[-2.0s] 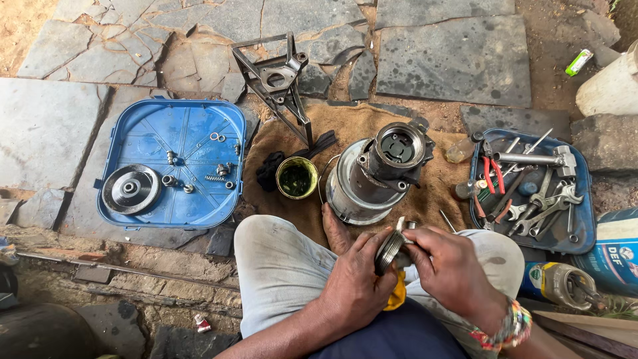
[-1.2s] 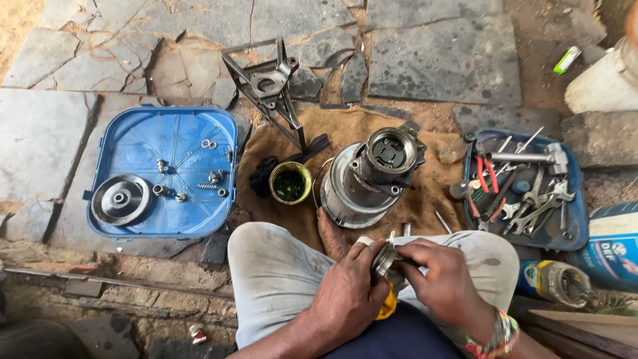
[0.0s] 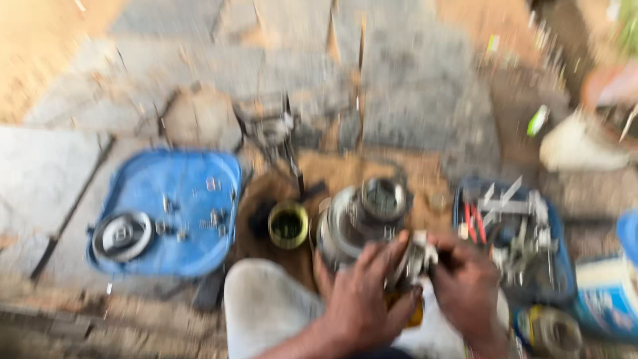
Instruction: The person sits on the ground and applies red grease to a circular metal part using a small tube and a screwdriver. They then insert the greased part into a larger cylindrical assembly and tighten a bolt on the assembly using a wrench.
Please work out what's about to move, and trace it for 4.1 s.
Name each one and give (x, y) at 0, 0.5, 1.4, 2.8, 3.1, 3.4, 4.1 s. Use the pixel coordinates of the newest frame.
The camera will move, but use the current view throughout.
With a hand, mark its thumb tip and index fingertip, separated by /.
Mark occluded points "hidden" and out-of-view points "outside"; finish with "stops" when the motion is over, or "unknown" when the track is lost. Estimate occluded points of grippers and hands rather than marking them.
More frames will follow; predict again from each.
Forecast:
round threaded metal part: (403, 264) (399, 274) (390, 268) (388, 257) (372, 267) (356, 274) (291, 279)
grey-white rag: (420, 255) (413, 279) (396, 268) (377, 324) (473, 335) hidden hidden
yellow cloth: (411, 311) (403, 311) (393, 309) (384, 306) (369, 312) (342, 320) (350, 281)
left hand: (415, 301)/(398, 238) (399, 296)/(396, 245) (391, 289)/(387, 260) (392, 271)/(383, 243) (375, 277)/(376, 257) (349, 279)/(358, 264) (281, 282)/(283, 274)
right hand: (424, 262)/(425, 245) (425, 270)/(416, 258) (411, 278)/(404, 263) (385, 296)/(379, 285) (471, 322)/(465, 308) (498, 348)/(504, 329) (342, 296)/(333, 276)

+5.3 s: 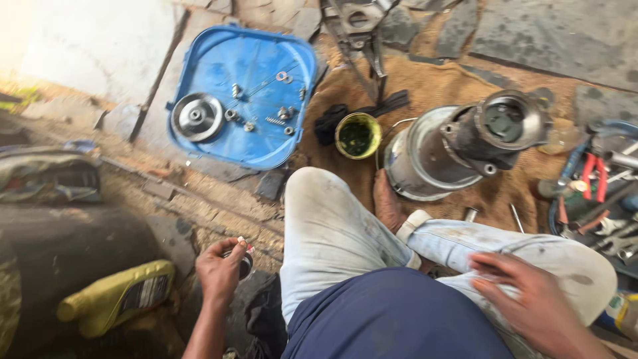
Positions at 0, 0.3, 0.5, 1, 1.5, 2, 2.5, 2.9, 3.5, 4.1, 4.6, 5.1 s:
round threaded metal part: (242, 265) (269, 264) (290, 263) (351, 261) (433, 257) (436, 257) (433, 252) (429, 253) (407, 222) (391, 201) (460, 218) (461, 228)
small red and white tube: (242, 245) (366, 221) (430, 223) (452, 245) (463, 238) (469, 237) (467, 233) (464, 225) (483, 226) (500, 223) (526, 226) (524, 232)
left hand: (248, 239)/(246, 236) (365, 224)/(363, 215) (429, 229)/(427, 218) (447, 242)/(441, 236) (454, 234)/(453, 226) (458, 231)/(451, 229) (457, 217)/(440, 228) (451, 221)/(444, 219) (418, 172)/(410, 167) (400, 172)/(395, 176) (436, 204)/(458, 190) (444, 228)/(462, 201)
right hand: (474, 283)/(477, 262) (400, 247)/(388, 219) (430, 237)/(419, 228) (449, 251)/(436, 244) (459, 246)/(452, 232) (463, 247)/(464, 231) (461, 244)/(462, 227) (460, 233)/(458, 219) (482, 234)/(477, 222) (502, 235)/(498, 220) (539, 236)/(528, 220) (537, 241)/(529, 227)

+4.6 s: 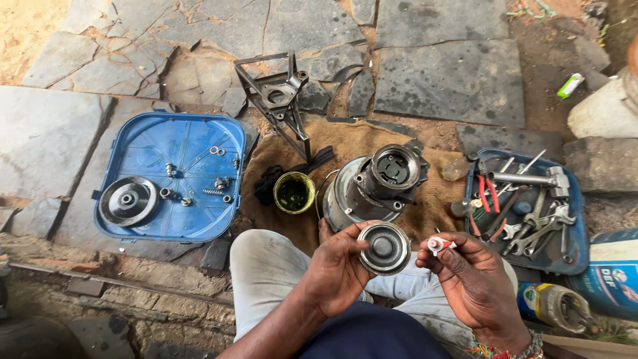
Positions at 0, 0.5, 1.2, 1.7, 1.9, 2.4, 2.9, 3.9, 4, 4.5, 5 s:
round threaded metal part: (384, 248) (385, 257) (379, 265) (399, 296) (410, 293) (413, 297) (397, 302) hidden hidden (318, 304) (373, 339)
small red and white tube: (439, 244) (438, 250) (431, 252) (418, 266) (426, 262) (432, 268) (413, 262) (264, 282) (252, 283) (327, 247) (404, 278)
orange-handled pliers: (485, 234) (485, 234) (485, 234) (485, 234) (485, 234) (485, 234) (485, 234) (485, 237) (484, 237) (577, 215) (499, 273)
left hand: (362, 240)/(378, 224) (370, 261)/(382, 233) (365, 255)/(374, 241) (421, 280)/(418, 269) (425, 278)/(421, 267) (426, 280)/(423, 270) (410, 270)/(411, 262) unknown
right hand: (449, 251)/(438, 239) (448, 257)/(439, 245) (436, 264)/(430, 246) (429, 276)/(423, 264) (436, 271)/(429, 261) (437, 278)/(436, 270) (460, 278)/(462, 273) (469, 239)/(472, 243) (472, 237)/(473, 243) (555, 227)/(568, 229) (483, 284)/(496, 251)

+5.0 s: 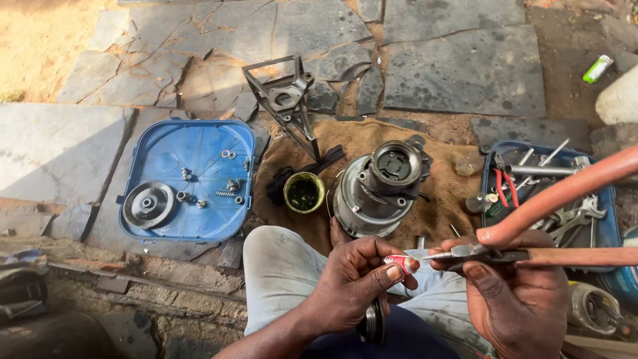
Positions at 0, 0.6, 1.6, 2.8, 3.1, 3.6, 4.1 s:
round threaded metal part: (372, 321) (364, 330) (351, 342) (343, 326) (341, 322) (363, 304) hidden
small red and white tube: (402, 263) (385, 273) (377, 289) (372, 260) (381, 275) (370, 249) (376, 251)
orange-handled pliers: (488, 254) (456, 259) (432, 267) (430, 245) (433, 244) (418, 235) (425, 234)
left hand: (399, 266)/(409, 262) (382, 277)/(391, 272) (373, 285)/(383, 286) (373, 268)/(369, 259) (374, 271)/(384, 276) (374, 258)/(372, 256) (379, 260)/(374, 252)
right hand: (475, 266)/(488, 233) (440, 273)/(446, 244) (424, 284)/(419, 262) (417, 264)/(422, 231) (426, 265)/(421, 235) (413, 254)/(414, 223) (416, 250)/(416, 227)

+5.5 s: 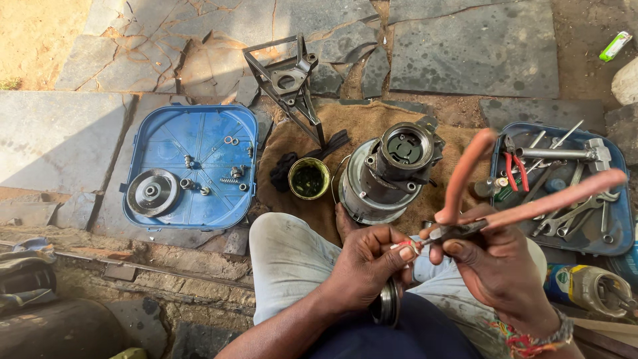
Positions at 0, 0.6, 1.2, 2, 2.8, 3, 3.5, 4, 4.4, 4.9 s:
round threaded metal part: (387, 302) (385, 295) (397, 285) (403, 272) (404, 272) (398, 287) (392, 295) (393, 296) (369, 280) (371, 284)
small red and white tube: (406, 246) (402, 241) (411, 234) (416, 222) (424, 227) (419, 238) (417, 247) (418, 240) (444, 240) (427, 244)
orange-handled pliers: (454, 229) (451, 247) (462, 214) (580, 197) (552, 224) stops
left hand: (410, 249)/(416, 253) (406, 246)/(411, 243) (417, 240)/(421, 237) (420, 229)/(422, 223) (422, 234)/(423, 224) (418, 247)/(418, 238) (416, 262)/(410, 257) (413, 257)/(408, 256) (368, 266)/(378, 261) (352, 284)/(375, 270)
right hand: (451, 250)/(446, 225) (445, 255)/(449, 235) (464, 229)/(459, 214) (579, 196)/(573, 194) (446, 251)/(441, 227) (431, 250)/(425, 233) (426, 259)/(419, 244) (430, 251)/(423, 238) (458, 247)/(448, 235) (439, 246)/(428, 241)

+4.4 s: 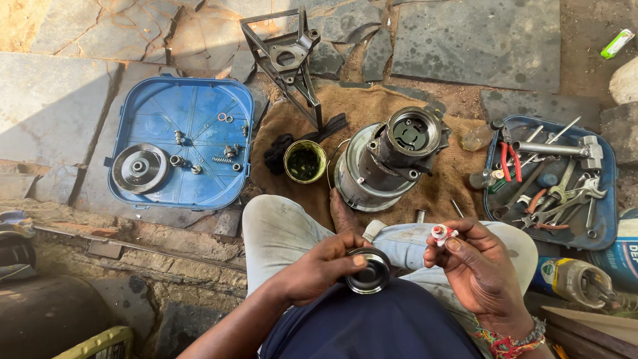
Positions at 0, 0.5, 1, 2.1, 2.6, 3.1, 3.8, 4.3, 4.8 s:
round threaded metal part: (366, 271) (367, 275) (372, 276) (392, 242) (402, 226) (413, 219) (419, 216) (421, 215) (422, 211)
small red and white tube: (442, 234) (424, 238) (409, 246) (416, 215) (431, 210) (441, 207) (450, 210) (451, 212) (453, 215)
left hand: (366, 258)/(375, 253) (349, 275)/(371, 262) (348, 283)/(378, 253) (383, 271)/(393, 208) (400, 260)/(399, 192) (414, 254)/(410, 186) (422, 252)/(416, 185) (422, 250)/(415, 184) (425, 241)/(412, 185)
right hand: (456, 242)/(445, 229) (437, 240)/(426, 235) (421, 248)/(411, 243) (427, 219)/(417, 210) (441, 214)/(434, 201) (453, 211)/(448, 199) (459, 215)/(459, 200) stops

